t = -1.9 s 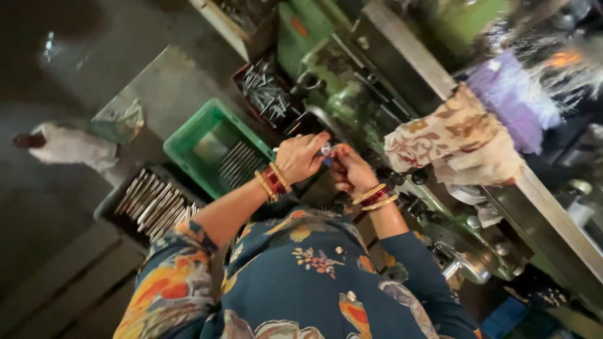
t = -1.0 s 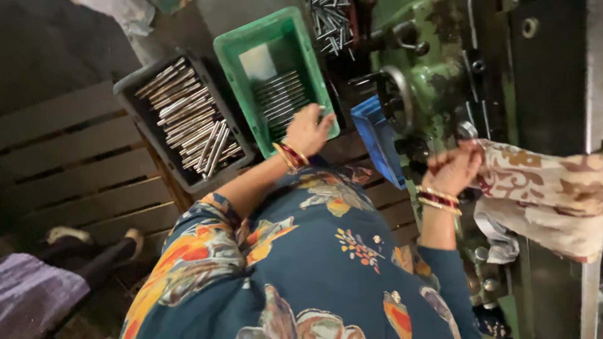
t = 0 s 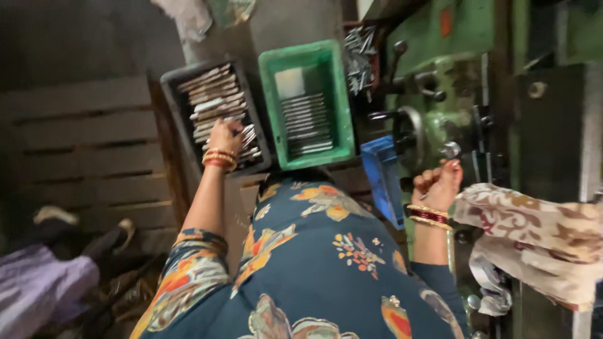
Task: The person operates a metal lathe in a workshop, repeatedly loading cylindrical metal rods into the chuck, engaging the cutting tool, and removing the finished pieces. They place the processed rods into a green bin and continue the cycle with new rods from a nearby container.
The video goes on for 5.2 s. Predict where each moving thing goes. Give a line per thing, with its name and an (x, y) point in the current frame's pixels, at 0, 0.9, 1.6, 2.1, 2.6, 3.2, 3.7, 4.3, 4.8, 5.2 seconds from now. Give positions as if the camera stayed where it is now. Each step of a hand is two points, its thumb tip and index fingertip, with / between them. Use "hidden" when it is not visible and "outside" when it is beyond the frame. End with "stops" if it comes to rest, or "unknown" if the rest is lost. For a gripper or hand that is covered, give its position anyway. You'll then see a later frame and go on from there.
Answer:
small metal key wrench: (433, 186) (426, 148) (482, 164) hidden hidden (421, 162) (460, 204) outside outside outside
steel driving collar: (450, 150) (447, 106) (479, 146) (485, 165) (436, 152) (400, 170) (425, 162) outside outside outside
steel rod: (229, 129) (329, 70) (429, 164) (467, 175) (434, 143) (410, 172) (436, 165) outside outside outside
left hand: (242, 134)/(240, 127) (335, 74)/(341, 63) (463, 157)/(478, 142) (489, 179)/(510, 159) (459, 176)/(448, 166) (420, 179)/(402, 169) (447, 175)/(422, 163) outside outside outside
right hand: (456, 162)/(447, 164) (447, 124)/(436, 128) (481, 173)/(481, 170) (489, 167)/(477, 167) (428, 148)/(403, 150) (433, 164)/(418, 165) (462, 207)/(448, 204) outside outside outside

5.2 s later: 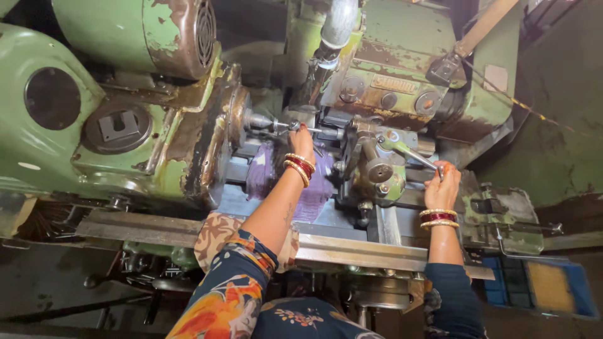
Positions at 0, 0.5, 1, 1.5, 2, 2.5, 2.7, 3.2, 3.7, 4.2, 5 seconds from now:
steel driving collar: (295, 126) (293, 123) (290, 125) (290, 122) (291, 123) (291, 124) (290, 124) (278, 125) (274, 124) stops
steel rod: (301, 127) (301, 127) (301, 127) (301, 127) (301, 127) (301, 127) (301, 127) (301, 147) (298, 143) (303, 139) (305, 138)
steel rod: (313, 146) (310, 141) (308, 144) (304, 142) hidden hidden hidden (297, 137) (294, 133) (297, 125) (296, 127)
left hand: (304, 123)/(306, 126) (302, 123)/(304, 124) (300, 122)/(304, 125) (302, 122)/(303, 123) (303, 121)/(304, 122) (303, 123)/(305, 123) (301, 123)/(305, 128) (288, 122)/(292, 126) (284, 119)/(288, 122) (283, 114)/(289, 118) (312, 149)/(307, 147)
right hand: (441, 172)/(438, 162) (439, 171)/(436, 161) (439, 169)/(436, 161) (438, 168)/(436, 161) (438, 169)/(435, 161) (441, 171)/(438, 164) (439, 165)/(437, 167) (434, 167)/(436, 166) (437, 164)/(437, 162) (431, 171)/(431, 169) (504, 286)/(504, 288)

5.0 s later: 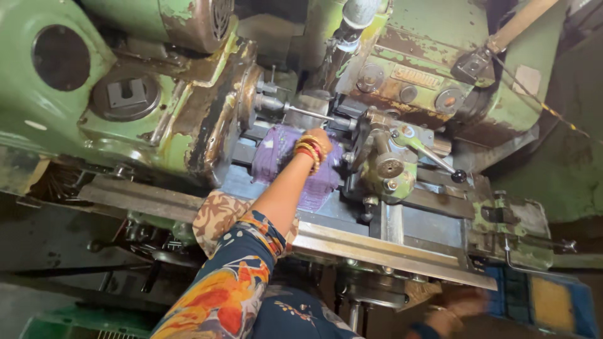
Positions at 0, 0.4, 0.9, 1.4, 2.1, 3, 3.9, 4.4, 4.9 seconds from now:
small metal key wrench: hidden hidden hidden (148, 297) hidden (261, 265) (176, 301) (217, 310) hidden
steel driving collar: hidden (286, 160) (117, 279) (98, 306) (81, 326) (219, 264) (109, 293) (153, 301) outside
steel rod: (320, 130) (271, 161) (108, 287) (59, 325) outside hidden hidden hidden hidden
steel rod: hidden hidden hidden hidden hidden outside (127, 306) (138, 305) (177, 314)
left hand: (326, 141)/(321, 139) (296, 165)/(286, 143) (130, 279)/(113, 274) (121, 302)/(111, 284) (112, 317)/(101, 308) outside (131, 298)/(129, 272) (174, 305)/(165, 291) (219, 334)/(207, 331)
right hand: (510, 305)/(511, 307) (419, 282)/(421, 279) (225, 282)/(224, 284) (151, 277)/(145, 285) (153, 294)/(153, 297) (256, 253)/(261, 257) (169, 275)/(166, 286) (206, 271)/(201, 283) (242, 306)/(238, 327)

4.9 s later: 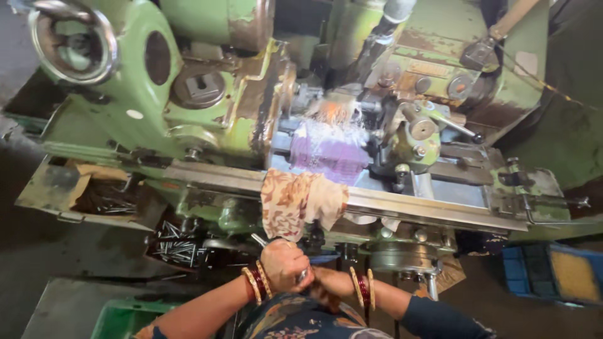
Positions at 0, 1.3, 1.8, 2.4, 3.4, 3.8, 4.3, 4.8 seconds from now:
small metal key wrench: hidden (399, 183) (394, 185) (510, 118) (465, 141) stops
steel driving collar: (302, 276) (335, 177) (335, 176) hidden (334, 106) stops
steel rod: (274, 252) (308, 170) (309, 170) (347, 122) (348, 123) (349, 121) (348, 120) hidden
left hand: (312, 265)/(302, 263) (344, 173)/(330, 172) (344, 173)/(331, 170) (356, 89)/(353, 99) (342, 103)/(343, 107) stops
right hand: (309, 264)/(308, 283) (391, 177)/(395, 175) (387, 178)/(391, 176) (505, 120)/(507, 112) (468, 137)/(464, 129) stops

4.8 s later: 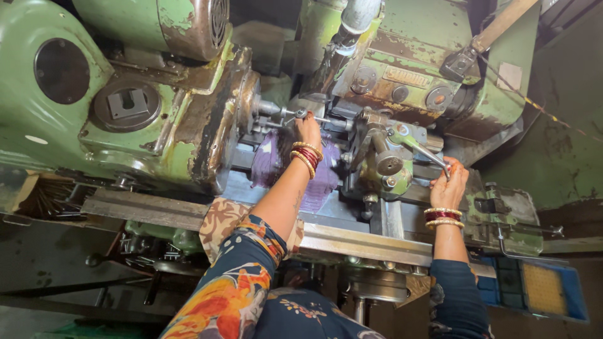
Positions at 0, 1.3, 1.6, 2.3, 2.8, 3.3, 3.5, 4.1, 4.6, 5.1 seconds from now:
small metal key wrench: (448, 172) (448, 173) (450, 170) hidden hidden (466, 180) hidden hidden hidden hidden
steel driving collar: (284, 112) (284, 112) (284, 112) hidden hidden hidden hidden (207, 168) (144, 295) (112, 335)
steel driving collar: (301, 113) (301, 112) (304, 112) (292, 119) (287, 115) (283, 113) (277, 109) (277, 109) hidden hidden
steel rod: (309, 117) (309, 117) (309, 117) (309, 144) (310, 135) (310, 131) (311, 130) (179, 182) (104, 332) outside
steel rod: hidden hidden hidden (311, 134) (310, 122) (309, 118) (301, 113) (301, 113) hidden hidden
left hand: (309, 112)/(312, 117) (310, 112)/(310, 113) (312, 112)/(313, 115) (301, 114)/(303, 122) (292, 108)/(298, 114) (288, 104)/(294, 109) (314, 119)/(306, 120) (206, 188)/(187, 167) (132, 307)/(120, 297) (114, 338)/(96, 329)
right hand: (448, 171)/(446, 159) (449, 171)/(445, 161) (450, 172)/(447, 161) (446, 166)/(447, 163) (448, 166)/(448, 163) (468, 179)/(476, 161) (533, 245)/(552, 234) (376, 270)/(387, 255) (163, 280)/(160, 287) (126, 327)/(127, 334)

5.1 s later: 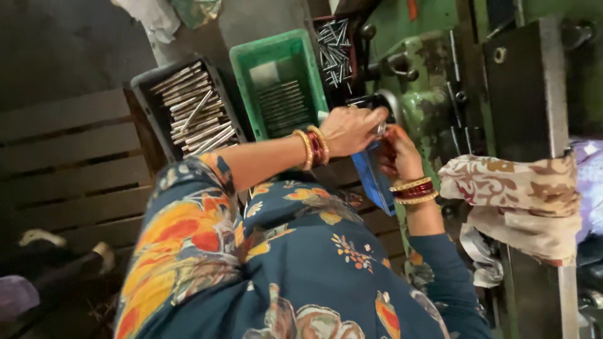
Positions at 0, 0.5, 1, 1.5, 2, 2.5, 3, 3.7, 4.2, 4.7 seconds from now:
small metal key wrench: hidden (459, 191) (460, 233) (400, 163) (477, 183) (560, 266) outside outside stops
steel driving collar: (381, 128) (450, 175) (463, 216) (415, 128) (497, 176) (512, 259) outside outside outside outside
steel rod: (347, 121) (319, 174) (325, 178) hidden hidden hidden hidden hidden hidden hidden
steel rod: hidden hidden (250, 129) (354, 112) (428, 183) (528, 213) outside outside stops
left hand: (380, 132)/(382, 111) (346, 179)/(337, 173) (257, 133)/(257, 122) (351, 116)/(358, 104) (465, 177)/(477, 164) (522, 267)/(518, 252) outside outside stops
right hand: (389, 134)/(383, 138) (455, 190)/(459, 188) (470, 228)/(464, 230) (413, 144)/(407, 148) (485, 188)/(479, 185) (469, 231)/(449, 238) outside outside outside outside

